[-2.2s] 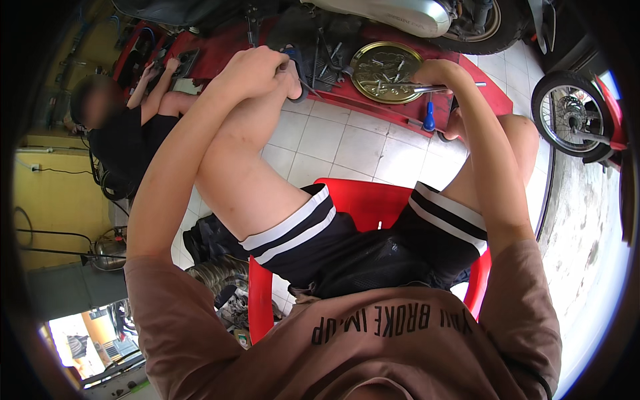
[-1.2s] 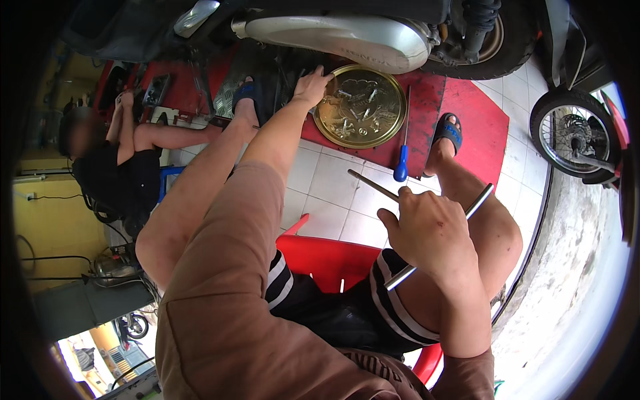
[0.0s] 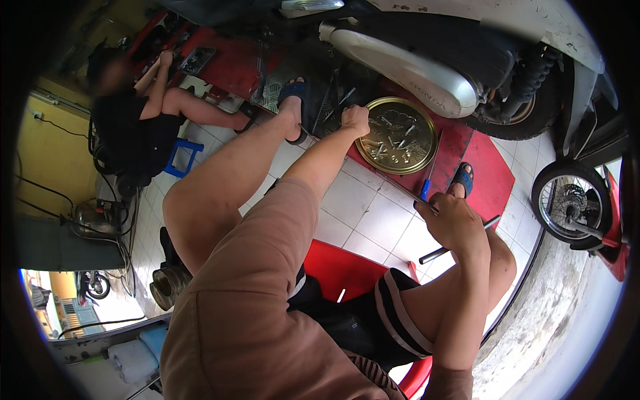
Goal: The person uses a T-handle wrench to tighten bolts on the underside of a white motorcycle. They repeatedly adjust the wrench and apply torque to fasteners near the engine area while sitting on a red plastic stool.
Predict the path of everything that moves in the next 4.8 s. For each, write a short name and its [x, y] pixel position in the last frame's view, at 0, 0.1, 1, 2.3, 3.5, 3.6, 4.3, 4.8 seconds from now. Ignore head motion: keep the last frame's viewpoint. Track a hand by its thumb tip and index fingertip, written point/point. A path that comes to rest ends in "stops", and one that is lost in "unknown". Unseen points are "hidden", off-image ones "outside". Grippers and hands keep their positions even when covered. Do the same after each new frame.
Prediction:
steel T-handle wrench: [418, 199] [417, 197] [437, 181] [394, 105] [354, 117] [349, 115] [345, 141] [329, 148]
small steel bolt: hidden hidden hidden [311, 49] [295, 48] [292, 43] hidden hidden
left hand: [363, 125]/[363, 118] [366, 125]/[367, 120] [363, 109]/[372, 107] [312, 58]/[315, 49] [305, 48]/[306, 60] [301, 46]/[305, 57] [320, 27]/[321, 44] [318, 24]/[318, 38]
right hand: [423, 205]/[439, 214] [424, 203]/[440, 212] [432, 177]/[450, 188] [432, 139]/[434, 152] [385, 156]/[381, 170] [377, 163]/[372, 173] [299, 230]/[285, 190] [248, 217]/[247, 188]

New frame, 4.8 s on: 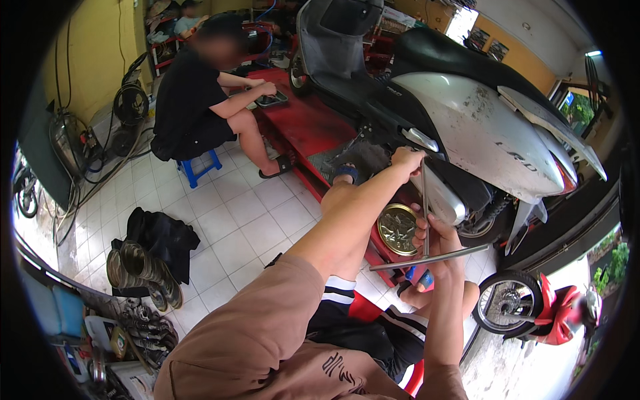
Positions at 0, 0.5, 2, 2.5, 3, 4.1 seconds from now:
steel T-handle wrench: [425, 210] [431, 217] [415, 197] [410, 192] [385, 167] [389, 162]
left hand: [424, 154]/[420, 160] [431, 150]/[430, 156] [419, 154]/[414, 151] [415, 149]/[411, 151] [349, 176]/[353, 184] [365, 198]/[367, 177]
right hand: [432, 213]/[416, 206] [435, 233]/[422, 232] [406, 193]/[402, 191] [404, 181]/[399, 179] [388, 164]/[385, 161] [380, 160]/[377, 165]

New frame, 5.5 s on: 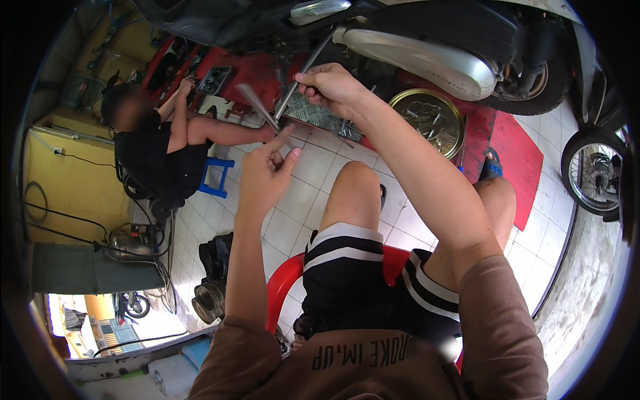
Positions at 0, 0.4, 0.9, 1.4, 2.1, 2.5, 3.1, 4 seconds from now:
steel T-handle wrench: [300, 78] [295, 79] [298, 79] [301, 78] [293, 83] [330, 101] [393, 122] [472, 159]
left hand: [295, 152]/[288, 128] [289, 145]/[274, 115] [297, 156]/[280, 126] [274, 123]/[277, 128] [265, 120]/[274, 120] [323, 155]/[327, 158] [366, 135]/[377, 142] [415, 178]/[405, 173]
right hand: [295, 76]/[297, 83] [293, 74]/[296, 82] [297, 73]/[299, 80] [305, 68]/[303, 76] [292, 79]/[291, 86] [321, 125]/[331, 123] [373, 147]/[383, 144] [491, 165]/[489, 161]

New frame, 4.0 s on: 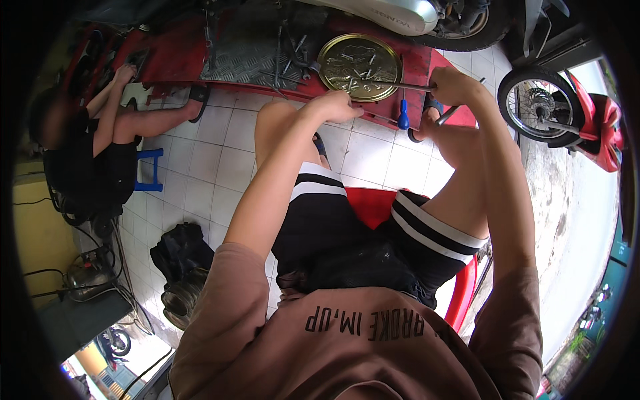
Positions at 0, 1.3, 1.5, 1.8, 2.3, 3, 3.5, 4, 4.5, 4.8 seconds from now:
steel T-handle wrench: [418, 87] [395, 74] [391, 74] [389, 71] [386, 65] [336, 43] [326, 52] [332, 71] [332, 71] [308, 56]
small steel bolt: hidden [337, 60] [331, 56] [328, 55] [331, 35] outside hidden hidden hidden hidden
left hand: [361, 113]/[348, 111] [336, 60]/[339, 59] [336, 55]/[338, 55] [335, 50]/[335, 52] [333, 31]/[337, 35] outside outside [298, 1]/outside outside outside
right hand: [439, 90]/[435, 88] [429, 89]/[431, 87] [424, 86]/[424, 83] [424, 85]/[425, 82] [415, 88]/[417, 94] [331, 58]/[336, 70] [304, 61]/[311, 74] [305, 65]/[307, 70] [303, 65]/[305, 70] [279, 62]/[284, 71]

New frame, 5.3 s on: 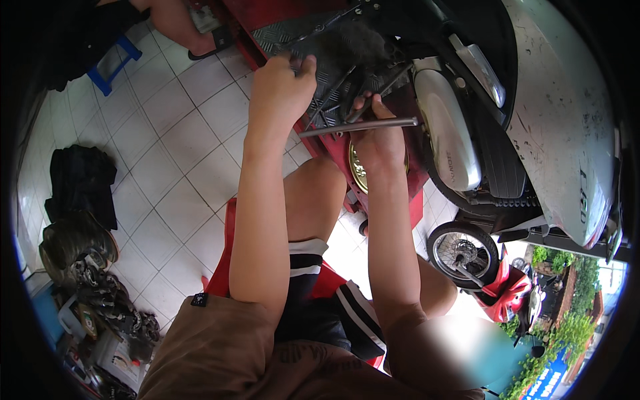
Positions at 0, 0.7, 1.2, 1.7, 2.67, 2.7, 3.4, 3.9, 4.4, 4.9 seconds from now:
steel T-handle wrench: [376, 98] [357, 76] [351, 79] [349, 79] [355, 79] [354, 79] [354, 83] [351, 79] [357, 80] [357, 80]
left hand: [310, 59]/[298, 65] [327, 91]/[328, 90] [303, 83]/[312, 74] [291, 82]/[298, 117] [310, 89]/[317, 112] [311, 90]/[318, 119] [308, 106]/[302, 129] [299, 94]/[302, 107] [304, 84]/[311, 96] [311, 93]/[317, 112]
right hand: [380, 95]/[369, 95] [322, 80]/[315, 85] [332, 79]/[323, 86] [341, 78]/[331, 83] [358, 74]/[349, 74] [358, 74]/[349, 74] [362, 79]/[355, 76] [365, 72]/[358, 70] [372, 73]/[364, 71] [375, 73]/[368, 71]

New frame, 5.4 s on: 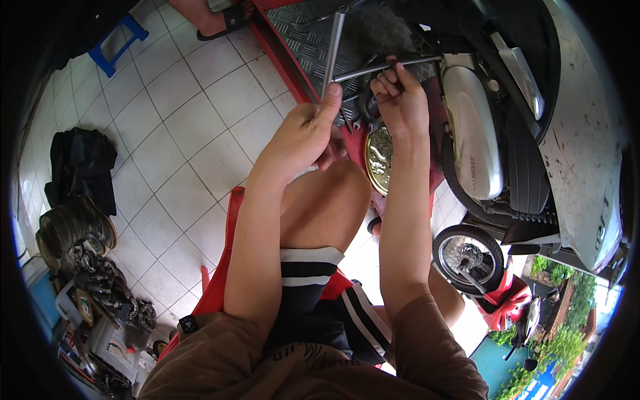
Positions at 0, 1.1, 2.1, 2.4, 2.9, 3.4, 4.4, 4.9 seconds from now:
steel T-handle wrench: [380, 68] [380, 68] hidden hidden [447, 177] [425, 206] [451, 219] [451, 199]
small steel bolt: hidden hidden hidden hidden hidden hidden [384, 152] [424, 130]
left hand: [337, 85]/[339, 116] [364, 80]/[369, 92] [317, 92]/[314, 102] [330, 102]/[326, 119] [450, 190]/[433, 209] [373, 138]/[362, 124] [383, 153]/[385, 149] [425, 129]/[426, 132]
right hand: [400, 64]/[392, 59] [408, 61]/[395, 60] [424, 100]/[424, 102] [417, 84]/[419, 81] [435, 153]/[414, 177] [426, 215]/[423, 215] [456, 229]/[451, 228] [466, 233]/[461, 221]

